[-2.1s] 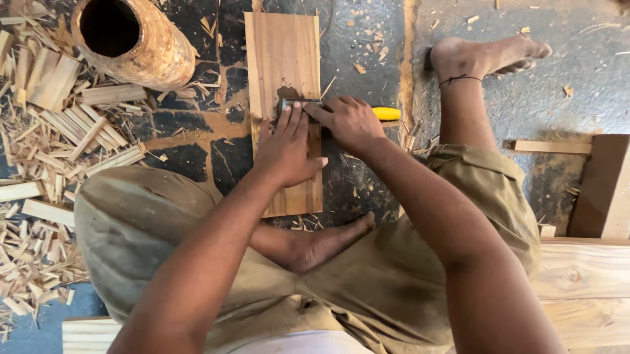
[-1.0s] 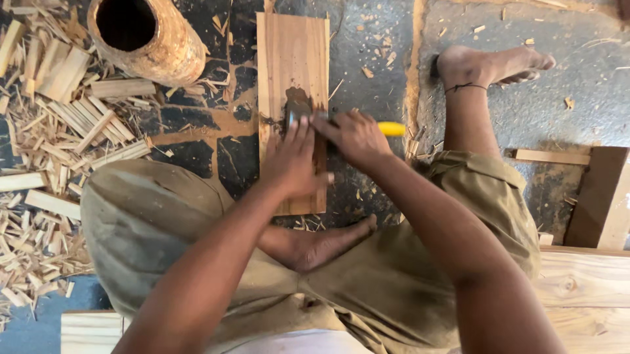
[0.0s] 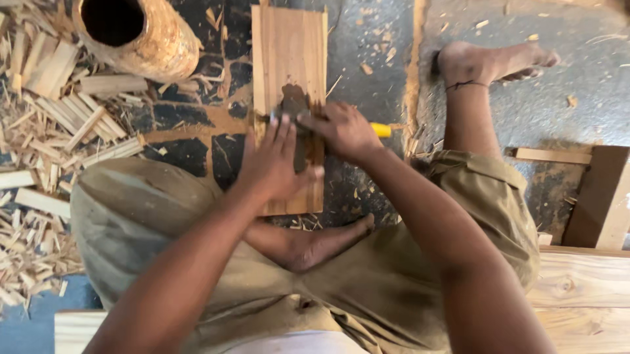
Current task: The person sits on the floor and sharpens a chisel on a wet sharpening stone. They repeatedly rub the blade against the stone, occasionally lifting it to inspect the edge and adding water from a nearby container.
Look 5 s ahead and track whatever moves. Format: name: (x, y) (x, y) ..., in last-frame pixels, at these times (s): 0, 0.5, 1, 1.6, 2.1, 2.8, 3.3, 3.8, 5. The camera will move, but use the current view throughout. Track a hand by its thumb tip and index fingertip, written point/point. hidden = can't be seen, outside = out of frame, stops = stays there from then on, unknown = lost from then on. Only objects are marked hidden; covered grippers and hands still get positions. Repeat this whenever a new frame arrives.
wide chisel with yellow and black handle: (333, 124) (332, 120) (338, 121) (335, 154) (338, 159) (336, 193) (325, 202) (323, 200) (322, 183)
left hand: (319, 172)/(288, 124) (319, 175)/(288, 125) (328, 182)/(298, 127) (329, 212)/(296, 156) (331, 214)/(299, 158) (315, 223)/(317, 165) (307, 201)/(312, 167) (324, 185)/(333, 154) (328, 171)/(338, 145)
right hand: (320, 135)/(299, 120) (322, 130)/(299, 119) (335, 135)/(307, 117) (331, 161)/(302, 146) (332, 164)/(304, 153) (327, 172)/(328, 184) (331, 227)/(330, 200) (323, 213)/(325, 190) (322, 203)/(326, 182)

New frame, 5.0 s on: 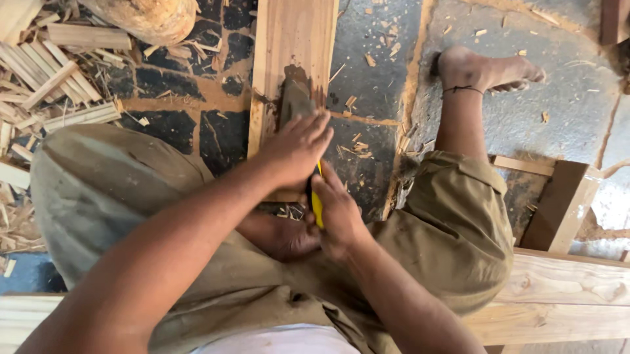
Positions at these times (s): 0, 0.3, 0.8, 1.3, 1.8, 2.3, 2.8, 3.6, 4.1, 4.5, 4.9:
wide chisel with yellow and black handle: (314, 162) (311, 190) (307, 196) (306, 196) (319, 190) (309, 213) (322, 185) (311, 190) (311, 188) (314, 184) (318, 183)
left hand: (320, 151)/(332, 125) (316, 175)/(335, 150) (309, 186)/(323, 155) (308, 179)/(320, 152) (321, 175)/(332, 146) (315, 195)/(329, 164) (306, 162)/(291, 112) (290, 116)/(301, 137) (294, 123)/(300, 122) (292, 120)/(296, 118) (287, 118)/(290, 117)
right hand: (316, 182)/(318, 161) (315, 209)/(315, 184) (311, 208)/(312, 185) (311, 208)/(307, 188) (328, 199)/(318, 188) (314, 231)/(308, 207) (311, 221)/(319, 190) (312, 230)/(313, 224) (317, 222)/(318, 215) stops

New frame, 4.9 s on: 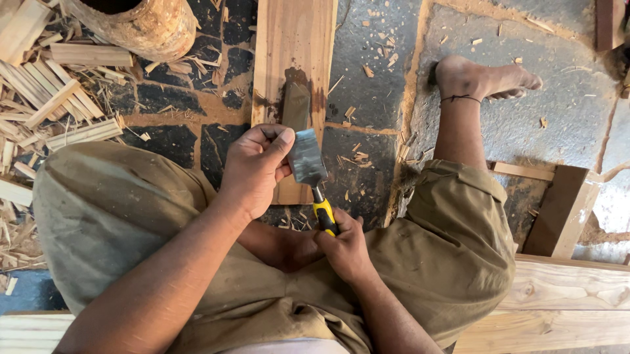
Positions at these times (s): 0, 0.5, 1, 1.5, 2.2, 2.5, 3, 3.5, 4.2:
wide chisel with yellow and black handle: (319, 198) (320, 198) (319, 200) (320, 191) (323, 196) (322, 194) (305, 207) (329, 195) (319, 208)
left hand: (286, 134)/(290, 134) (304, 159)/(284, 117) (311, 168)/(307, 127) (313, 167)/(277, 109) (311, 169)/(300, 131) (314, 169)/(298, 130) (290, 138)/(291, 140) (289, 128)/(289, 133) (295, 143)/(288, 131)
right hand: (320, 235)/(320, 227) (317, 244)/(309, 228) (317, 246)/(309, 230) (325, 225)/(334, 209) (326, 225)/(340, 211) (326, 227)/(338, 211) (322, 245)/(312, 237) (338, 236)/(326, 228) (320, 256)/(304, 243)

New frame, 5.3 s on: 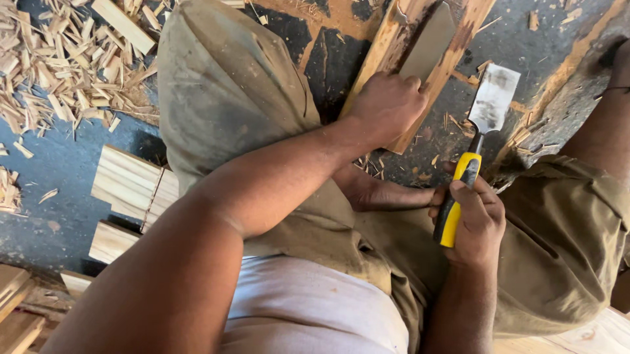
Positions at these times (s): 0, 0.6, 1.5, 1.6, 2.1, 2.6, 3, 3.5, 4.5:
wide chisel with yellow and black handle: (472, 152) (449, 173) (480, 155) (465, 154) (405, 160) (402, 161) (402, 161) (404, 157) (436, 115)
left hand: (409, 106)/(412, 97) (406, 110)/(409, 101) (404, 82)/(410, 73) (409, 83)/(417, 68) (414, 144)/(436, 122) (410, 145)/(430, 126) (411, 145)/(429, 126) (414, 141)/(432, 125) (443, 101)/(469, 79)
right hand: (460, 184)/(447, 168) (436, 227)/(419, 196) (471, 169)/(455, 159) (451, 174)/(439, 180) (397, 183)/(388, 184) (394, 182)/(386, 184) (394, 182)/(386, 183) (398, 177)/(396, 170) (434, 130)/(443, 105)

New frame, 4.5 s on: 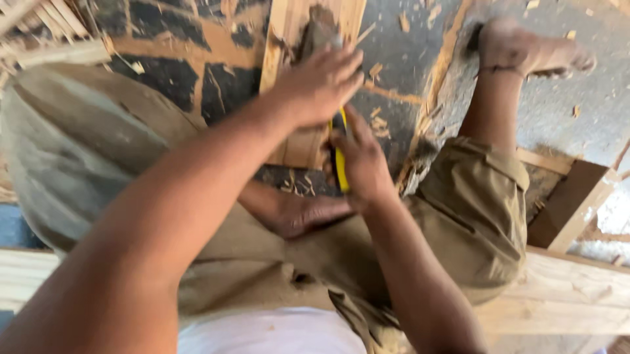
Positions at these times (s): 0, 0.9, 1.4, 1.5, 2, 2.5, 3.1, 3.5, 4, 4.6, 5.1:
wide chisel with yellow and black handle: (338, 116) (377, 107) (329, 139) (319, 148) (317, 149) (324, 144) (329, 133) (334, 135) (320, 147) (325, 138) (314, 148)
left hand: (342, 99)/(361, 72) (349, 273)/(351, 268) (320, 111)/(313, 100) (321, 118)/(307, 93) (301, 72)/(302, 95) (292, 68)/(299, 68) (310, 92)/(309, 63) (317, 105)/(318, 52) (308, 89)/(308, 72) (277, 61)/(274, 33) (293, 145)/(319, 106)
right hand: (335, 136)/(340, 105) (371, 150)/(388, 110) (318, 181)/(324, 174) (310, 189)/(315, 175) (327, 187)/(326, 173) (335, 181)/(333, 163) (333, 163)/(349, 145) (332, 159)/(352, 143) (332, 181)/(319, 166) (324, 168)/(326, 139) (306, 170)/(311, 134)

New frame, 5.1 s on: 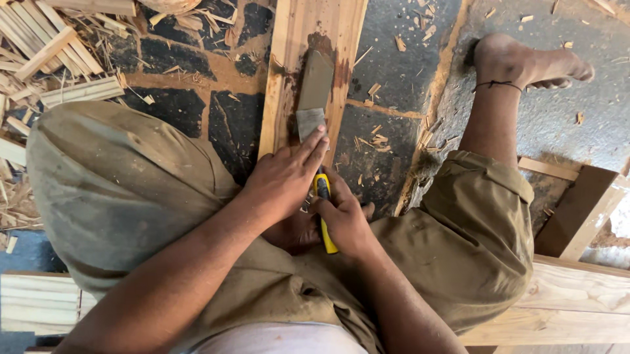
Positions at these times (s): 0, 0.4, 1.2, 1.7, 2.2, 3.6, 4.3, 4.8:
wide chisel with yellow and black handle: (320, 177) (320, 174) (321, 169) (319, 169) (319, 169) (324, 142) (319, 182) (321, 175)
left hand: (300, 175)/(322, 137) (314, 178)/(327, 124) (300, 170)/(323, 123) (301, 173)/(328, 121) (295, 175)/(321, 121) (306, 148)/(325, 95) (304, 184)/(319, 135) (308, 183)/(320, 132)
right hand: (313, 199)/(317, 163) (316, 188)/(322, 158) (313, 174)/(325, 143) (316, 183)/(324, 151) (315, 186)/(319, 156) (321, 154)/(330, 112) (320, 193)/(322, 162) (323, 187)/(325, 158)

